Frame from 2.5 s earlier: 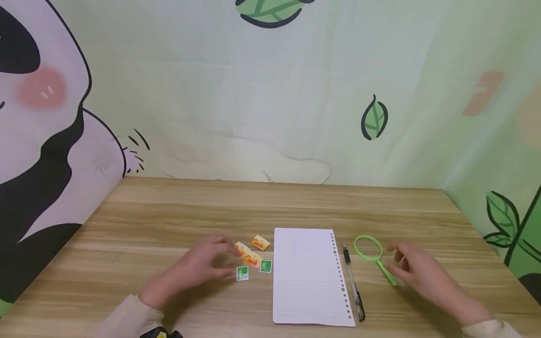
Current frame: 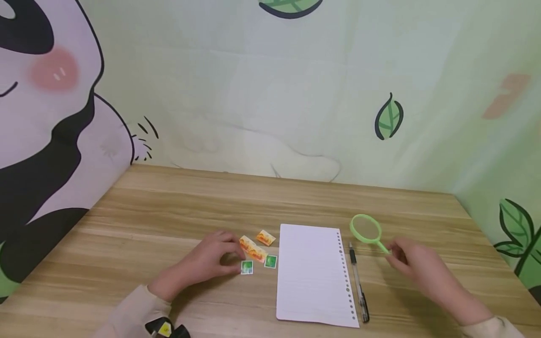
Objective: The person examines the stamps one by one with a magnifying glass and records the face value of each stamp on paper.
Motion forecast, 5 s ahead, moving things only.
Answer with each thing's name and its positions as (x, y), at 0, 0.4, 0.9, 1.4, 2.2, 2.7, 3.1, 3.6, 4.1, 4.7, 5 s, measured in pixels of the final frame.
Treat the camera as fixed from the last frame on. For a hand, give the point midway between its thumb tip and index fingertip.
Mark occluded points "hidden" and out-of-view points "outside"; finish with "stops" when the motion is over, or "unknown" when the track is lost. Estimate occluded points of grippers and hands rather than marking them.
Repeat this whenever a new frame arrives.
green magnifying glass: (375, 240) (349, 236) (314, 247) (293, 258) (270, 278) (268, 281) (270, 277) (288, 258) (317, 242) (356, 239) (371, 242)
left hand: (242, 258) (244, 257) (243, 260) (244, 260) (243, 259) (242, 258) (242, 258) (245, 256) (254, 247) (269, 250) (276, 251)
right hand: (373, 248) (349, 243) (319, 252) (301, 259) (281, 275) (280, 277) (280, 273) (298, 259) (322, 248) (354, 245) (366, 248)

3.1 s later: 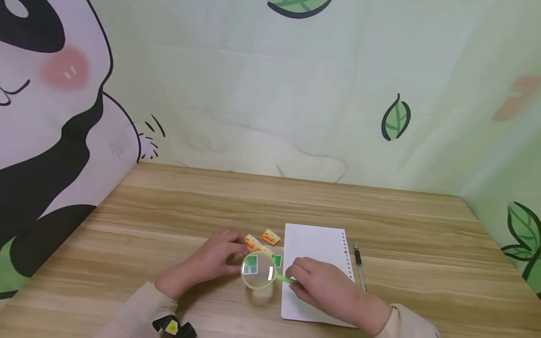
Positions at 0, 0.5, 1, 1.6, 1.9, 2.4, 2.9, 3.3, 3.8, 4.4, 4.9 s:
green magnifying glass: (275, 276) (294, 258) (323, 243) (361, 240) (377, 243) (390, 253) stops
left hand: (247, 257) (250, 255) (258, 246) (274, 249) (281, 251) (285, 253) (286, 255) unknown
right hand: (285, 272) (303, 259) (328, 248) (360, 246) (372, 250) (384, 258) (386, 262) (386, 260) (383, 247) (358, 251) (347, 257)

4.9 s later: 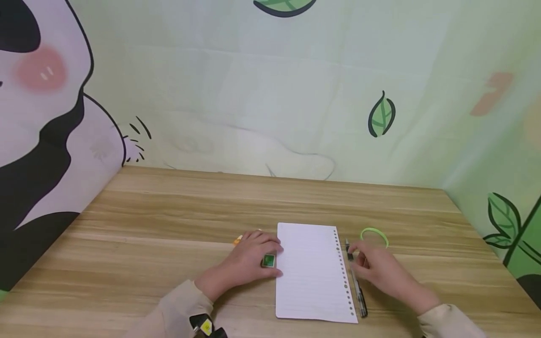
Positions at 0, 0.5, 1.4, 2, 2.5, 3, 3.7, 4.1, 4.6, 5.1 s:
black and clear pen: (356, 277) (357, 277) (351, 258) (341, 251) (339, 251) (353, 233) (356, 237) (355, 238) (346, 231) (330, 243)
right hand: (339, 253) (335, 254) (340, 238) (334, 238) (332, 237) (328, 228) (323, 227) (317, 225) (306, 223) (292, 234)

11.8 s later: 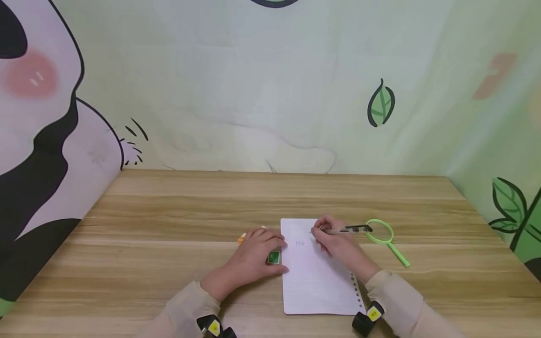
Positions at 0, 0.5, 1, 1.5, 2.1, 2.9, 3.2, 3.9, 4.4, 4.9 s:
black and clear pen: (341, 231) (349, 228) (357, 229) (357, 237) (355, 247) (351, 248) (357, 250) (361, 261) stops
right hand: (306, 226) (312, 223) (317, 226) (326, 225) (336, 219) (338, 213) (341, 215) (343, 229) (342, 233) (341, 234)

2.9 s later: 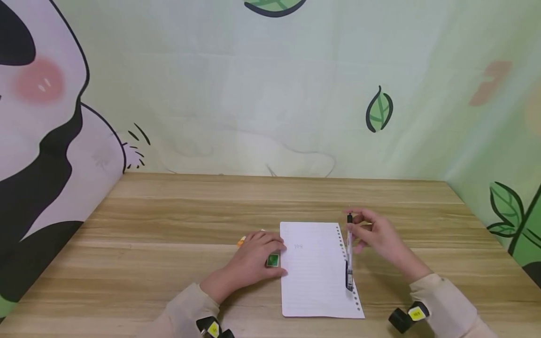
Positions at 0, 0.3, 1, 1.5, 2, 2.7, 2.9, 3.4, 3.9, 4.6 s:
black and clear pen: (350, 252) (356, 253) (360, 265) (360, 268) stops
left hand: (282, 253) (282, 254) (283, 255) (282, 255) (275, 247) (259, 245) stops
right hand: (337, 217) (340, 219) (342, 233) (341, 237) (341, 238) (354, 231) (364, 232) (383, 244) (382, 249) (384, 242)

